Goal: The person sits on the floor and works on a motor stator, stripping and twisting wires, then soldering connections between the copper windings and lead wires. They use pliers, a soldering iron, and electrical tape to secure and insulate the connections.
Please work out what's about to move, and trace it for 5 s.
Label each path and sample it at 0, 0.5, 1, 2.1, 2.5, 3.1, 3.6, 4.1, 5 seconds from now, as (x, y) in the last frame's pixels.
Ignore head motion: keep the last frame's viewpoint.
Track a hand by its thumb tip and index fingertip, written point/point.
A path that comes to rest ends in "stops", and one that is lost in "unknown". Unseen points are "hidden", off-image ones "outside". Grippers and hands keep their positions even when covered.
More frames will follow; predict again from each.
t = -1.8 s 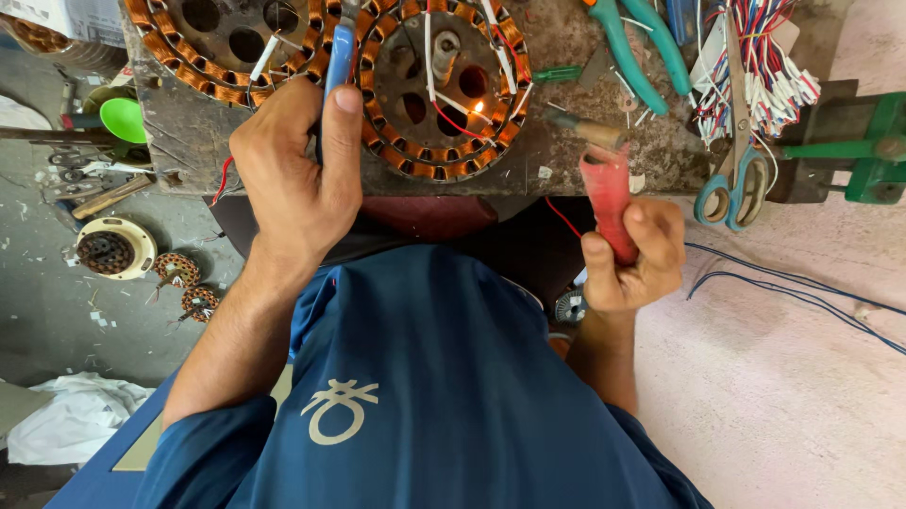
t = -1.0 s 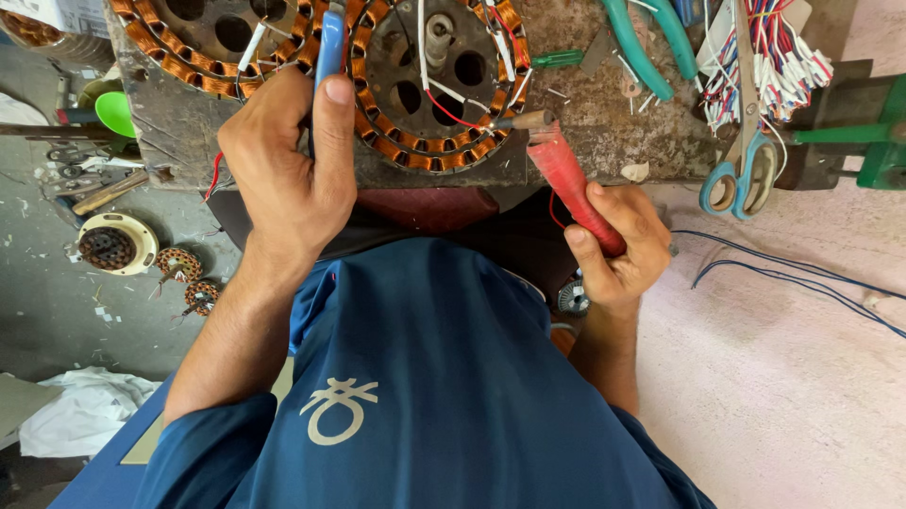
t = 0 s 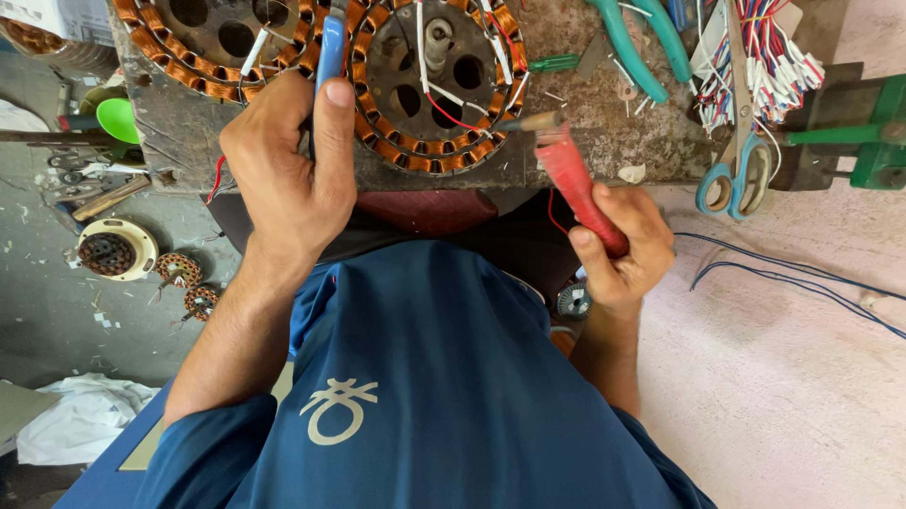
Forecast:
red-handled soldering tool: (572, 181) (568, 181) (592, 182) (569, 189) (564, 184) (677, 190) (602, 191) (580, 217) (538, 173)
blue and red handled pliers: (333, 40) (330, 41) (330, 42) (323, 74) (316, 74) (323, 72) (299, 57) (334, 212) (513, 173)
left hand: (337, 82)/(308, 144) (336, 80)/(307, 143) (335, 83)/(307, 143) (332, 99)/(306, 153) (324, 94)/(294, 151) (332, 96)/(302, 153) (290, 118)/(323, 145) (333, 283)/(363, 244) (502, 191)/(495, 182)
right hand: (576, 229)/(604, 191) (570, 228)/(599, 189) (584, 234)/(620, 194) (564, 236)/(594, 200) (562, 232)/(591, 195) (630, 252)/(686, 207) (587, 242)/(627, 200) (604, 271)/(584, 212) (524, 183)/(555, 164)

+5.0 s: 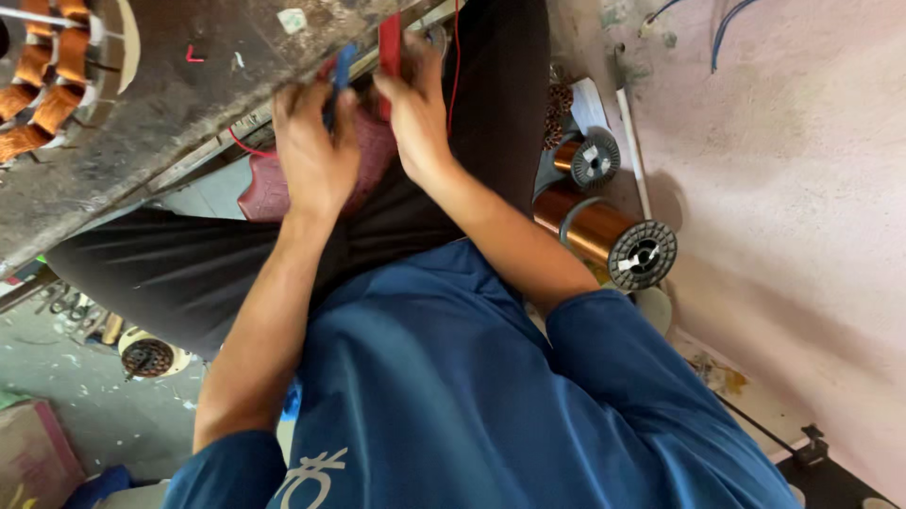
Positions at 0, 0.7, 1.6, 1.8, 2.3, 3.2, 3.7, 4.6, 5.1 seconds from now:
copper-wound stator with lead wires: (21, 64) (21, 64) outside outside outside outside outside outside outside
left hand: (345, 97)/(332, 92) (356, 60)/(349, 40) (103, 140)/outside (54, 143)/outside (33, 125)/outside (9, 111)/outside (40, 108)/outside (89, 106)/outside (129, 126)/outside
right hand: (378, 72)/(403, 25) outside outside (174, 10)/outside (185, 44)/outside unknown

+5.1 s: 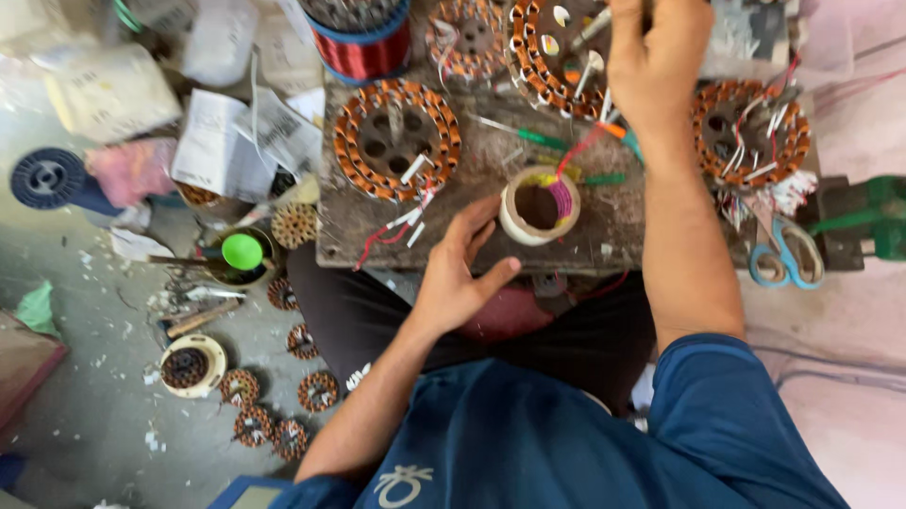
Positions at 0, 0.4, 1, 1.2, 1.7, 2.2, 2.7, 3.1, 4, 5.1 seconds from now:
copper-wound stator with lead wires: (573, 49) (574, 180) (553, 192) (552, 191) (582, 205) (562, 205) (548, 205) stops
left hand: (517, 265)/(491, 199) (526, 267)/(489, 193) (523, 263)/(479, 188) (531, 277)/(517, 232) (590, 243)/(593, 237) unknown
right hand: outside/(626, 3) (591, 140)/(603, 150) (672, 210)/(684, 193) (653, 290)/(662, 280) (589, 305)/(594, 293) (585, 306)/(588, 292) (591, 315)/(594, 300) (583, 303)/(588, 294) (592, 260)/(603, 249) (592, 333)/(581, 304)

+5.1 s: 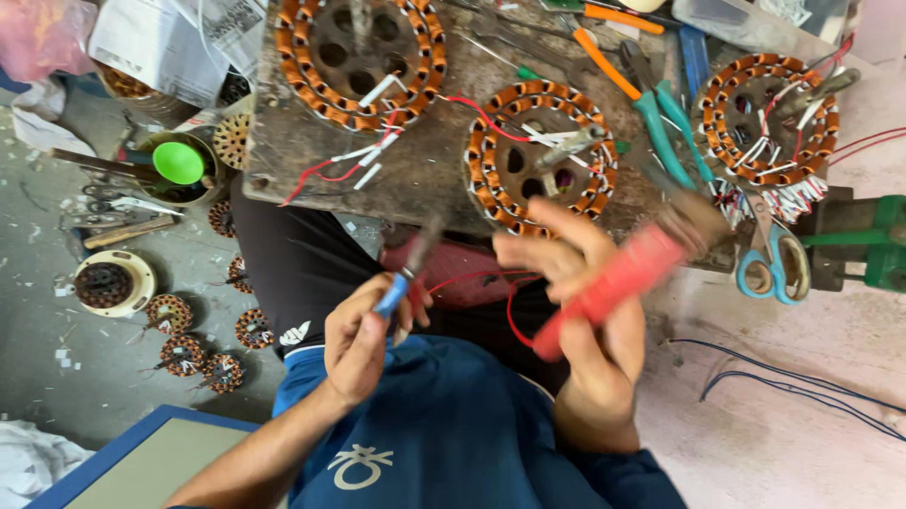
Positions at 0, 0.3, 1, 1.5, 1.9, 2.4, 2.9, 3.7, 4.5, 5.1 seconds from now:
red-handled soldering tool: (630, 271) (545, 174) (545, 176) (545, 178) (676, 227) (655, 233) (635, 222) (636, 224) (636, 222) (630, 228)
blue and red handled pliers: (402, 283) (405, 206) (414, 190) (425, 188) (429, 176) (443, 163) (444, 162) (435, 161) (429, 162) (427, 162)
left hand: (376, 319)/(404, 331) (389, 250)/(408, 259) (411, 232)/(414, 237) (421, 227)/(415, 239) (428, 213)/(418, 233) (440, 200)/(430, 216) (446, 201)/(429, 217) (439, 198)/(422, 212) (432, 201)/(420, 214) (432, 201)/(421, 206)
right hand: (567, 322)/(560, 284) (503, 211)/(524, 144) (504, 214)/(525, 145) (502, 217)/(521, 149) (617, 272)/(609, 229) (642, 265)/(682, 225) (631, 257)/(652, 215) (631, 259)/(652, 218) (640, 262)/(665, 220) (621, 265)/(650, 227)

